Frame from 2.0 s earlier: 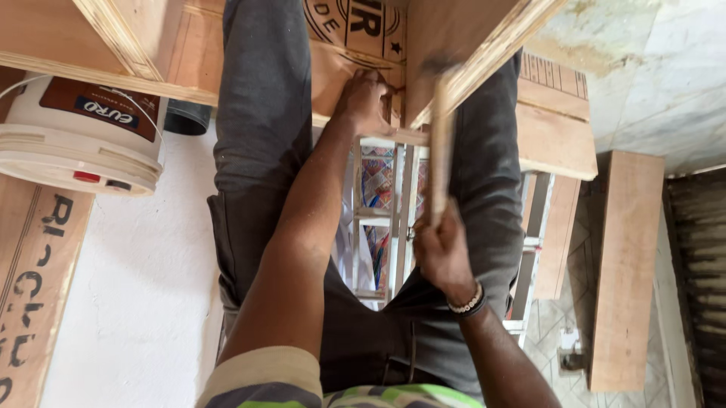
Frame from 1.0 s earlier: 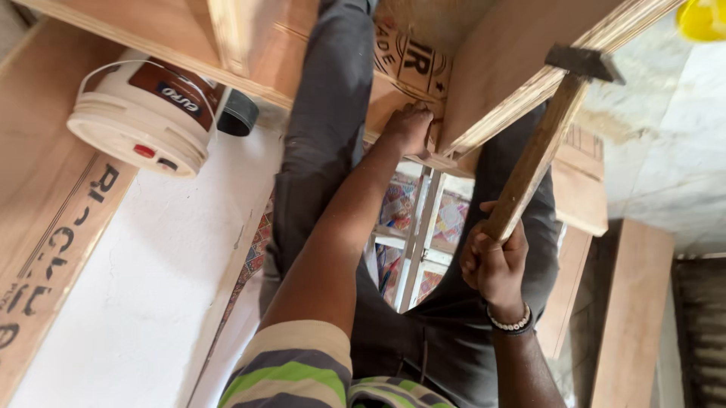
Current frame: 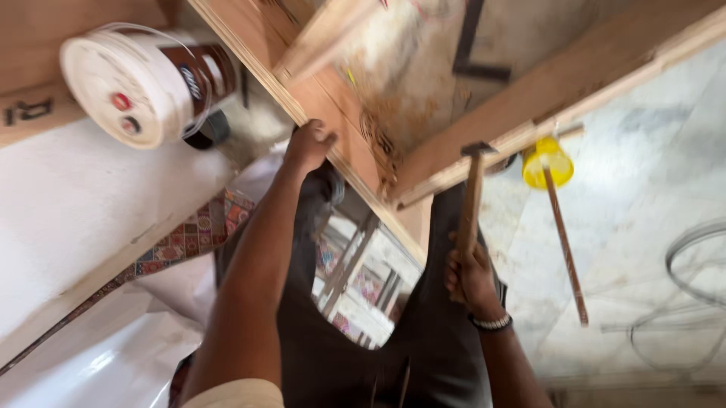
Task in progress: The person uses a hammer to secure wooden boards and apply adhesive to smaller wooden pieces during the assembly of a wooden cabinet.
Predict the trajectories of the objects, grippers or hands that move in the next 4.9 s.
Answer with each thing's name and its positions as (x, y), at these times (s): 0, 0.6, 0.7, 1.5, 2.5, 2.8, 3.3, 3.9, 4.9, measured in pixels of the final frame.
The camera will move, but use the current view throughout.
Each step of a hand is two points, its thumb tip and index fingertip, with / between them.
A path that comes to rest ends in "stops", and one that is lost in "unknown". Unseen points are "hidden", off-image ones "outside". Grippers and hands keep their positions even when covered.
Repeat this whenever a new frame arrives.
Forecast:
wooden-handled hammer: (470, 210) (399, 220) (423, 204) (409, 209) (486, 218) (456, 195) (486, 190) (406, 206) (478, 189)
left hand: (339, 139)/(321, 130) (340, 174)/(357, 170) (340, 174)/(357, 172) (335, 168)/(357, 158) (337, 165)/(362, 156) (337, 168)/(355, 160) (342, 167)/(360, 163) (342, 164)/(361, 157) (343, 171)/(362, 163)
right hand: (459, 248)/(453, 238) (392, 247)/(389, 241) (414, 240)/(411, 232) (406, 238)/(404, 232) (421, 230)/(418, 223) (422, 228)/(416, 221) (423, 229)/(419, 219) (415, 235)/(406, 231) (430, 233)/(424, 228)

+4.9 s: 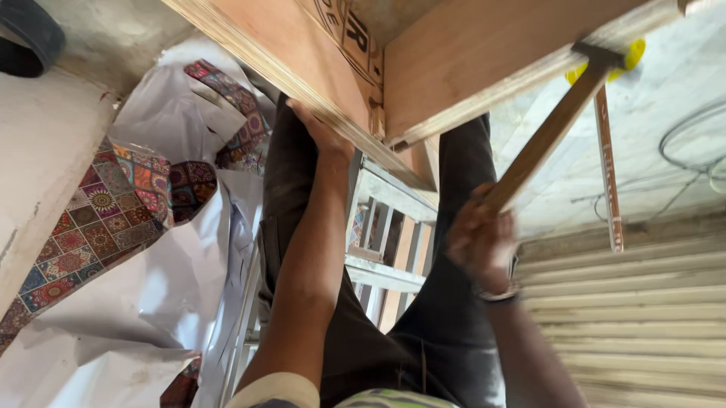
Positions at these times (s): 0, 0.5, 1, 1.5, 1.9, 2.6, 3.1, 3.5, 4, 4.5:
wooden-handled hammer: (544, 136) (414, 170) (451, 164) outside outside hidden hidden outside outside outside
left hand: (289, 106)/(312, 84) (289, 102)/(313, 77) (287, 106)/(312, 86) outside outside outside outside outside outside outside
right hand: (466, 209)/(453, 199) (435, 218)/(421, 216) (453, 208)/(441, 208) (525, 43)/(508, 32) outside outside outside outside outside outside

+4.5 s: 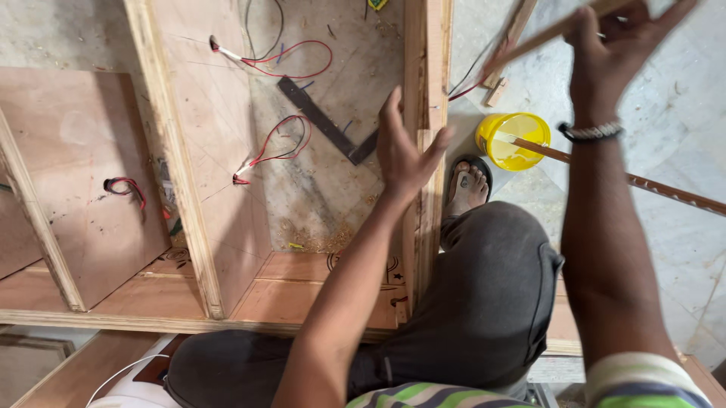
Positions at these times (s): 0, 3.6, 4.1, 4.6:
short plywood strip: (547, 35) (340, 289) (341, 282) (286, 280)
right hand: (583, 28)/outside (404, 283)/(408, 275) (404, 277)/(409, 269) (355, 299)/(355, 286)

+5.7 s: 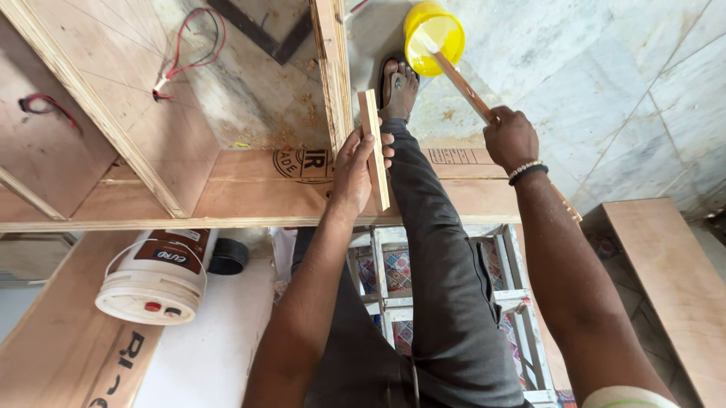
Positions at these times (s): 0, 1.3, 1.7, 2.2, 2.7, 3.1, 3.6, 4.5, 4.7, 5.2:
short plywood strip: (374, 150) (273, 198) outside outside outside outside outside outside outside outside
long wooden glue stick: (495, 122) (514, 257) outside outside outside outside outside hidden outside outside
left hand: (369, 133)/(380, 120) (261, 180)/(304, 169) outside outside outside outside outside outside outside outside
right hand: (490, 126)/(493, 114) (512, 265)/(483, 256) outside outside outside outside outside outside outside outside

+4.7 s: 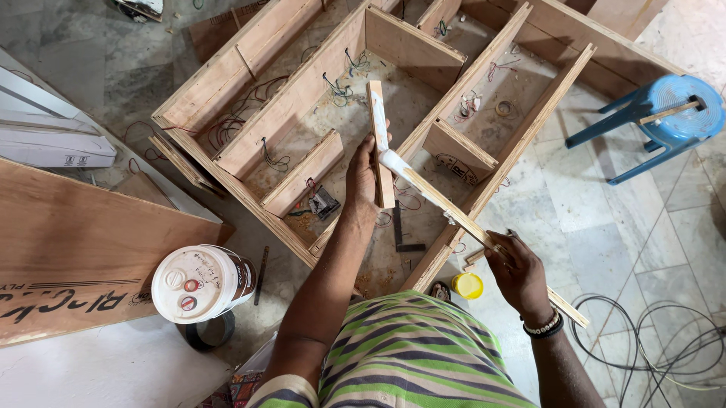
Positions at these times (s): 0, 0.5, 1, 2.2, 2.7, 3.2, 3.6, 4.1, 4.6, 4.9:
short plywood strip: (381, 144) (364, 142) (338, 138) (364, 193) (363, 195) (356, 192) (359, 187) (359, 182) (356, 179) (349, 175)
long wooden glue stick: (479, 233) (476, 236) (486, 240) (481, 187) (472, 189) (451, 202) (439, 218) (461, 243) (450, 246) (446, 261)
left hand: (368, 137)/(382, 123) (353, 137)/(365, 124) (327, 132)/(341, 120) (349, 187)/(371, 172) (347, 189)/(370, 174) (340, 186)/(363, 172) (343, 181)/(361, 177) (345, 177)/(366, 164) (342, 174)/(361, 162) (336, 170)/(353, 157)
right hand: (487, 251)/(490, 234) (486, 254)/(487, 235) (491, 252)/(489, 230) (487, 202)/(490, 183) (478, 203)/(481, 185) (463, 216)/(463, 200) (452, 237)/(453, 220) (473, 260)/(473, 243) (461, 261)/(459, 243) (462, 277)/(457, 258)

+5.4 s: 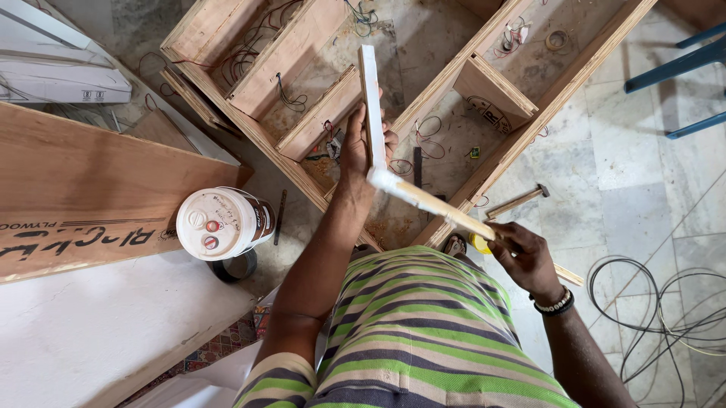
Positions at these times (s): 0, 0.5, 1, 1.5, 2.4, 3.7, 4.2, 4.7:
short plywood strip: (372, 111) (395, 140) (442, 149) (442, 163) (462, 183) (445, 174) (442, 170) (430, 181)
long wooden glue stick: (474, 227) (483, 164) (468, 140) (463, 176) (475, 165) (527, 143) (531, 149) (470, 153)
left hand: (360, 106)/(378, 91) (380, 133)/(405, 116) (423, 151)/(442, 144) (418, 134)/(433, 131) (451, 171)/(463, 176) (438, 167)/(452, 163) (437, 165)/(445, 154) (434, 176)/(435, 162)
right hand: (489, 244)/(487, 225) (500, 200)/(479, 207) (488, 177)/(463, 182) (503, 218)/(477, 229) (486, 207)/(486, 196) (524, 201)/(532, 192) (533, 205)/(533, 192) (491, 197)/(475, 196)

